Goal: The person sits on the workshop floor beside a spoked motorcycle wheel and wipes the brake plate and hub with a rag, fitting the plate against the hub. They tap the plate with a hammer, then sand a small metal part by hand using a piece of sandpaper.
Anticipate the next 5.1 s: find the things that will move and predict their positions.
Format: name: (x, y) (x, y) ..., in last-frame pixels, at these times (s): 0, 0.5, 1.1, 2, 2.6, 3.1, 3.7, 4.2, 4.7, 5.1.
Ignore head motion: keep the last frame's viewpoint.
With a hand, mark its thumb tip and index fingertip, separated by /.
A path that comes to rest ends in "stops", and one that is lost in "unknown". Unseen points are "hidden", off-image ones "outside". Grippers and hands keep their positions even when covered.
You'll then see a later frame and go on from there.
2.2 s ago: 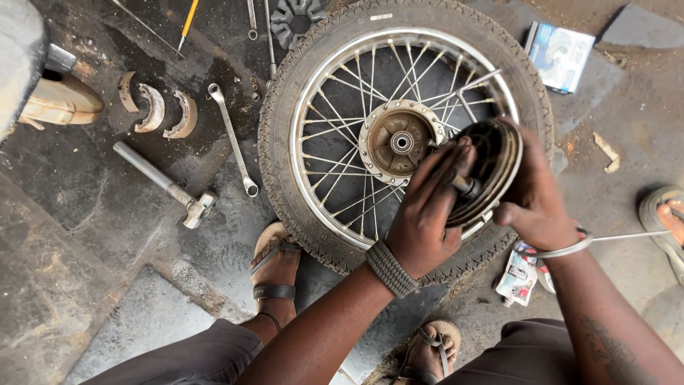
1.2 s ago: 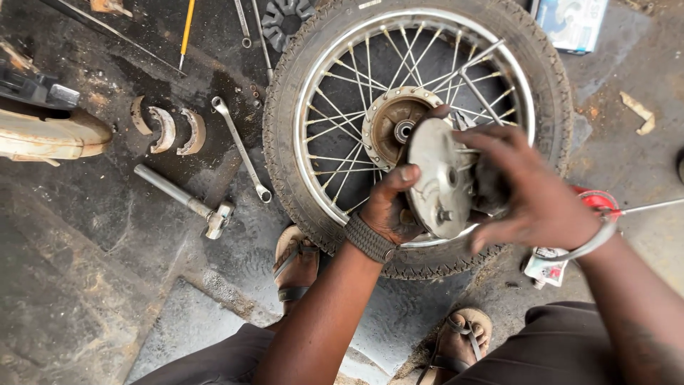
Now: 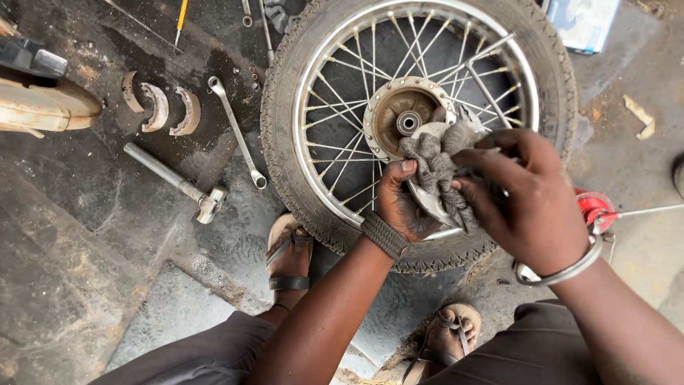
round metal brake plate: (436, 171) (434, 148) (424, 129) (414, 124) (418, 121) (435, 152) (422, 145) (413, 134) (407, 138) (404, 140)
grey rag: (449, 169) (466, 169) (454, 141) (439, 144) (454, 163) (531, 106) (459, 135) (451, 125) (449, 134) (443, 131)
left hand: (410, 164)/(434, 159) (420, 165)/(440, 139) (439, 152)/(433, 116) (421, 128)/(404, 98) (429, 132)/(404, 98) (403, 120)/(412, 123) (420, 128)/(410, 112) (427, 142)/(399, 107) (423, 139)/(390, 112) (401, 129)/(388, 117)
right hand: (460, 183)/(465, 156) (476, 180)/(481, 154) (448, 184)/(488, 141) (459, 167)/(478, 154) (469, 189)/(467, 182) (592, 107)/(627, 95) (465, 178)/(472, 147) (460, 159)/(468, 151) (455, 152)/(466, 122) (429, 171)/(463, 115)

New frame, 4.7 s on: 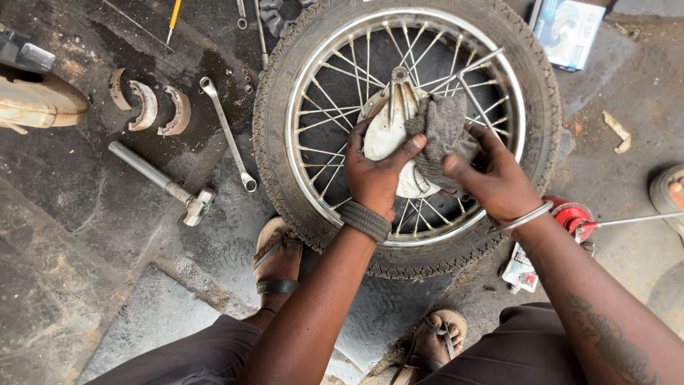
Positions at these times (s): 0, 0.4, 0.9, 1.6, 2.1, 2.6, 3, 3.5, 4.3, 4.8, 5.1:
round metal brake plate: (404, 141) (401, 143) (396, 147) (389, 150) (384, 147) (381, 144) (336, 146) (347, 124) (366, 83) (415, 113) (420, 124)
grey rag: (445, 139) (440, 135) (444, 157) (445, 104) (417, 139) (418, 136) (372, 140) (400, 152) (418, 87) (448, 123) (457, 132)
steel hammer: (166, 183) (166, 183) (166, 183) (166, 183) (166, 183) (166, 183) (166, 183) (212, 205) (386, 286) (522, 197) (506, 198)
left hand: (420, 143)/(387, 116) (400, 132)/(385, 120) (392, 135)/(370, 126) (382, 136)/(362, 127) (397, 148)/(373, 125) (401, 156)/(382, 128) (360, 150)/(340, 125) (313, 118)/(278, 84) (392, 84)/(365, 49) (434, 121)/(404, 90) (437, 127)/(412, 104)
right hand: (451, 157)/(461, 128) (426, 174)/(460, 121) (453, 148)/(454, 147) (435, 152)/(440, 138) (424, 153)/(437, 134) (418, 168)/(421, 146) (428, 133)/(423, 138) (336, 194)/(325, 178) (426, 320)/(402, 256) (500, 204)/(506, 203) (488, 200)/(495, 193)

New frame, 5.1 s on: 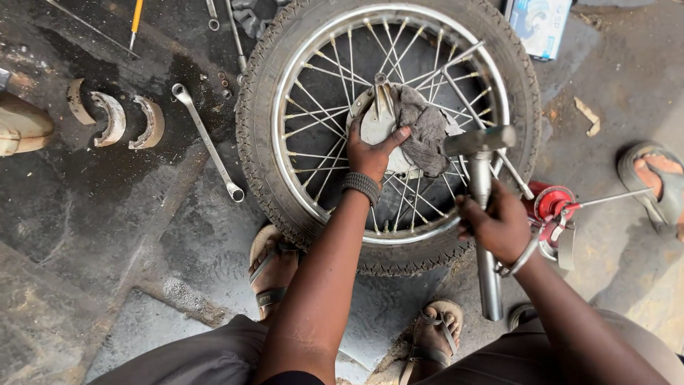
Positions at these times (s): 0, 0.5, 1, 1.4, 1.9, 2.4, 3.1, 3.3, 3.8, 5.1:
round metal brake plate: (389, 128) (384, 125) (386, 125) (382, 121) (382, 118) (382, 114) (379, 110) (384, 104) (373, 102) (406, 89)
grey rag: (425, 134) (417, 121) (418, 129) (415, 130) (412, 132) (414, 131) (414, 126) (413, 119) (410, 105) (450, 131)
steel hammer: (482, 198) (442, 180) (448, 175) (460, 162) (433, 168) (446, 166) (433, 178) (432, 180) (492, 150) (567, 145)
left hand: (406, 130)/(379, 108) (405, 126)/(364, 116) (405, 129)/(367, 116) (399, 124)/(369, 109) (399, 124)/(368, 105) (399, 121)/(373, 109) (398, 119)/(366, 105) (400, 119)/(366, 103) (389, 98)/(368, 82) (416, 114)/(380, 85)
right hand: (462, 199)/(467, 191) (441, 190)/(459, 179) (454, 188)/(470, 170) (465, 170)/(484, 147) (445, 180)/(461, 164) (454, 174)/(466, 156) (441, 185)/(454, 170) (443, 190)/(454, 174) (470, 148)/(476, 139) (495, 145)/(502, 141)

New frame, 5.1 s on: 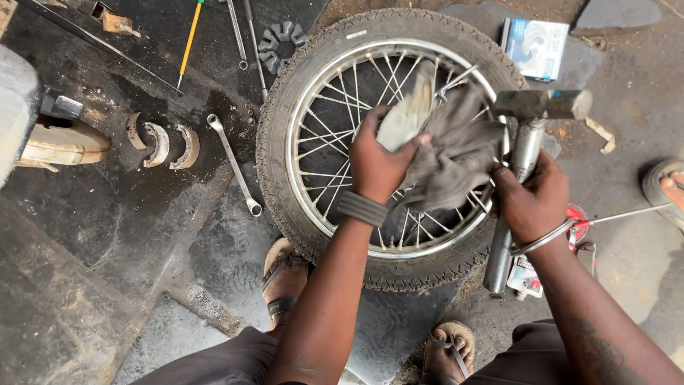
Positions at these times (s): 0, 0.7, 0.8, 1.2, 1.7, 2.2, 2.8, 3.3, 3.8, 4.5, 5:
round metal brake plate: (411, 118) (422, 151) (420, 152) (419, 148) (359, 134) (352, 134) (407, 133) (458, 123) (467, 116) (469, 124) (466, 124)
grey rag: (454, 155) (456, 162) (452, 158) (439, 184) (394, 143) (388, 146) (442, 149) (481, 144) (484, 145) (487, 144) (482, 147)
steel hammer: (524, 166) (494, 166) (495, 169) (457, 181) (490, 181) (495, 149) (532, 142) stops
metal pliers: (458, 161) (458, 161) (458, 161) (458, 161) (458, 161) (458, 161) (490, 175) (547, 178) (493, 163) (491, 176) (489, 171)
left hand: (421, 139)/(389, 114) (432, 150)/(413, 122) (428, 148)/(407, 122) (431, 159)/(401, 133) (378, 135)/(356, 117) (369, 138)/(345, 119) (426, 136)/(401, 114) (474, 119)/(431, 101) (478, 109)/(442, 100) (480, 112)/(451, 108) (479, 111)/(458, 114)
right hand: (496, 168)/(503, 164) (472, 177)/(499, 147) (474, 175)/(492, 151) (446, 193)/(456, 168) (476, 179)/(504, 172) (485, 153)/(496, 138) (500, 205)/(517, 189) (543, 215)/(564, 207) (496, 198)/(511, 182) (486, 209)/(514, 193) (486, 210)/(514, 188)

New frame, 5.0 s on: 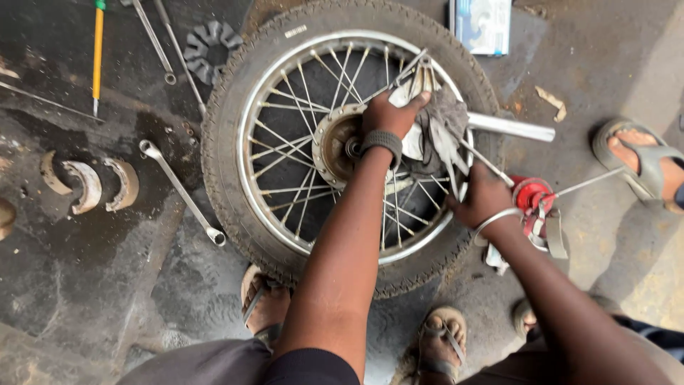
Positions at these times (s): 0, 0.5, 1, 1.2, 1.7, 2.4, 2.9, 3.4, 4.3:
round metal brake plate: (421, 107) (415, 108) (416, 104) (417, 113) (397, 117) (373, 132) (380, 149) (397, 164) (378, 160)
grey rag: (440, 128) (433, 126) (433, 128) (437, 132) (427, 129) (410, 122) (459, 101) (449, 61) (449, 61)
metal pliers: (451, 153) (460, 136) (460, 138) (601, 169) (490, 152) (426, 109) stops
spoked motorcycle wheel: (354, 147) (354, 147) (354, 147) (354, 147) (354, 147) (354, 147) (354, 147) (354, 147) (349, 132)
left hand: (432, 93)/(412, 97) (428, 99)/(404, 99) (427, 98)/(400, 101) (428, 99)/(394, 98) (405, 96)/(381, 101) (347, 105)/(354, 125) (360, 123)/(370, 121) (347, 130)/(398, 142) (351, 129)/(369, 134)
right hand: (455, 192)/(478, 166) (459, 188)/(482, 159) (457, 187)/(481, 161) (490, 158)/(530, 154) (486, 199)/(508, 181) (440, 150)/(442, 127) (423, 153)/(429, 103) (414, 148)/(413, 132) (402, 272)/(402, 223)

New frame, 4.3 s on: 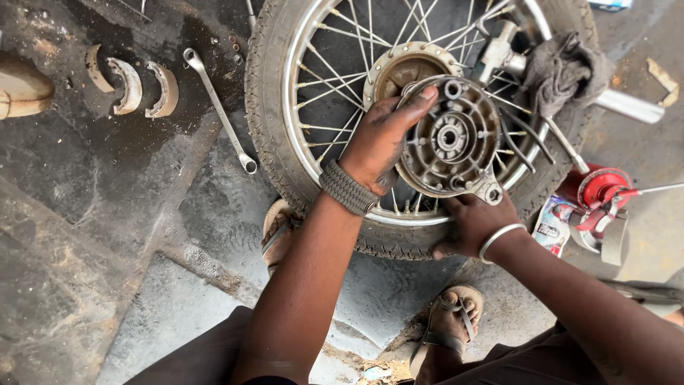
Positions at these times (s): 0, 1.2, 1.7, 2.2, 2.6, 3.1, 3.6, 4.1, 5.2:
round metal brake plate: (449, 137) (435, 142) (433, 104) (458, 121) (474, 140) (470, 151) stops
spoked motorcycle wheel: (417, 94) (408, 30) (444, 50) stops
small metal brake cam: hidden (433, 218) (435, 227) (512, 197) (550, 208) (608, 135) outside (645, 89) (615, 127)
left hand: (427, 93)/(443, 103) (423, 94)/(435, 104) (422, 58)/(406, 95) (481, 94)/(446, 105) (497, 120)/(463, 107) (581, 114)/(573, 114) (610, 34)/(600, 59) (615, 84)/(607, 80) (585, 126)/(618, 109)
right hand: (438, 258)/(449, 207) (430, 212)/(421, 168) (435, 234)/(440, 229) (510, 231)/(522, 208) (528, 242)/(559, 214) (669, 170)/(649, 142) outside/(675, 37) (620, 105)/(628, 89) (590, 161)/(610, 132)

